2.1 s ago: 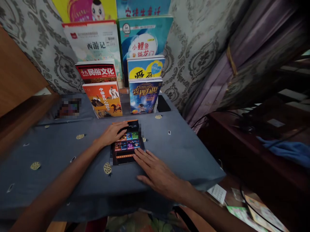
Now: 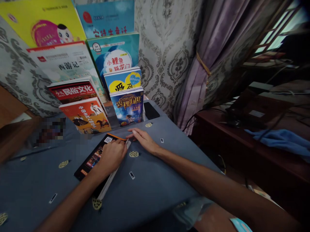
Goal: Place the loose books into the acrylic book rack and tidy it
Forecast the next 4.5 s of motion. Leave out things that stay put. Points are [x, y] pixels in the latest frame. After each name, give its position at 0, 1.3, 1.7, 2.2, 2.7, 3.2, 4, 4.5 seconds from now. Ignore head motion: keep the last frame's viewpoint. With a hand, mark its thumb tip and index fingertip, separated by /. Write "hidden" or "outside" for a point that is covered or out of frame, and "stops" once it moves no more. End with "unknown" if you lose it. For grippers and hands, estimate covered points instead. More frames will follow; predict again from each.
black and orange book with lion cover: [103, 162] [104, 162] [104, 160] [112, 151] stops
left hand: [124, 144]/[123, 145] [122, 151]/[124, 147] [94, 190]/[104, 166] [122, 169]/[124, 155] [123, 167]/[123, 157] [121, 165]/[121, 158] [120, 165]/[123, 160] [119, 164]/[122, 159]
right hand: [131, 130]/[125, 131] [127, 143]/[127, 142] [126, 146]/[124, 142] [122, 134]/[121, 131] [124, 137]/[121, 133] [127, 150]/[120, 150] [127, 148]/[123, 153] [126, 148]/[122, 153]

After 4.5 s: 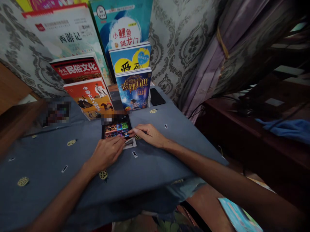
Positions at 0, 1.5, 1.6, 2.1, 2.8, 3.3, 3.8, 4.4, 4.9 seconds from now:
black and orange book with lion cover: [118, 131] [122, 151] [124, 159] [121, 171] [117, 129] [121, 140] [123, 140] [123, 141] [117, 146]
left hand: [123, 145]/[126, 141] [123, 178]/[121, 149] [123, 204]/[123, 160] [104, 201]/[115, 175] [102, 132]/[104, 126] [104, 143]/[106, 141] [110, 135]/[111, 128] [110, 136]/[110, 127] [122, 135]/[118, 131]
right hand: [132, 129]/[126, 135] [139, 182]/[133, 171] [146, 210]/[137, 192] [152, 190]/[137, 188] [128, 128]/[137, 132] [128, 138]/[137, 138] [131, 133]/[130, 132] [127, 125]/[123, 120] [131, 121]/[126, 119]

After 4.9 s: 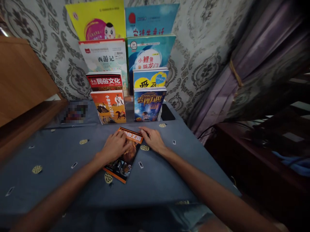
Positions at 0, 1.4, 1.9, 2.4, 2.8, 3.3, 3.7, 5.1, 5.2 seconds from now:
black and orange book with lion cover: [124, 152] [119, 150] [118, 151] [122, 146] [125, 143] [126, 143] [126, 139] stops
left hand: [131, 143]/[127, 138] [136, 147]/[135, 148] [140, 149]/[135, 148] [130, 139]/[134, 136] [130, 137]/[133, 132] [133, 162]/[138, 148] [133, 156]/[135, 149] [133, 153]/[137, 152] [135, 154]/[139, 149]
right hand: [141, 130]/[136, 128] [147, 128]/[140, 128] [141, 135]/[142, 143] [140, 134]/[136, 132] [137, 131]/[134, 129] [138, 133]/[135, 128] [139, 136]/[134, 134] [143, 160]/[137, 159] [143, 161]/[138, 160]

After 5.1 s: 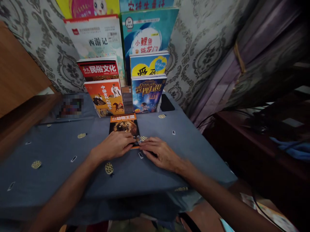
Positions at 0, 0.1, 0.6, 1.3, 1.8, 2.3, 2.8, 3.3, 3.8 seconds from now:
left hand: [133, 145]/[136, 144] [135, 146]/[138, 141] [135, 123]/[138, 119] [113, 123]/[115, 118] stops
right hand: [143, 151]/[137, 151] [143, 152]/[137, 151] [143, 154]/[138, 154] [143, 152]/[138, 153] [133, 122]/[130, 118] [111, 138]/[107, 134] [116, 157]/[109, 149] [129, 124]/[128, 117] [134, 150]/[130, 138]

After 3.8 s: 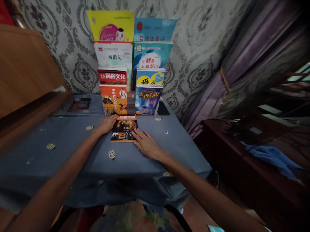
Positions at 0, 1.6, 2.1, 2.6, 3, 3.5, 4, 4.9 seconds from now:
black and orange book with lion cover: [124, 128] [127, 127] [126, 128] [127, 128] [125, 124] [117, 115] [112, 89] [116, 100]
left hand: [115, 120]/[118, 116] [118, 139]/[117, 129] [123, 125]/[121, 120] unknown
right hand: [134, 142]/[131, 132] [135, 136]/[134, 128] [132, 126]/[131, 121] [132, 124]/[131, 119] [132, 117]/[130, 116] [127, 119]/[125, 115] [125, 93]/[122, 91] [127, 103]/[125, 97]

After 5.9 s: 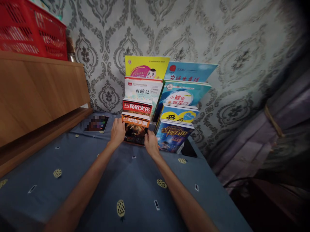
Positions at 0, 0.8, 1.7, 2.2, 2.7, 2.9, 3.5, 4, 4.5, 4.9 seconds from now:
black book with colorful thumbnails on back cover: [97, 124] [97, 124] [97, 124] [97, 124] [97, 124] [97, 124] [97, 123] [95, 136] [96, 168] [136, 196]
left hand: [123, 122]/[124, 123] [123, 122]/[124, 123] [123, 123]/[123, 121] [122, 124]/[124, 121] [120, 124]/[122, 116] [110, 125]/[111, 120] [107, 131]/[106, 127] [96, 135]/[97, 133] [102, 154]/[102, 145] [139, 169]/[141, 159]
right hand: [146, 134]/[142, 130] [145, 135]/[144, 127] [145, 135]/[143, 129] [144, 135]/[143, 128] [145, 134]/[146, 126] [145, 140]/[151, 128] [135, 171]/[133, 157] [136, 172]/[133, 159] [135, 172]/[131, 160] [150, 159]/[147, 151]

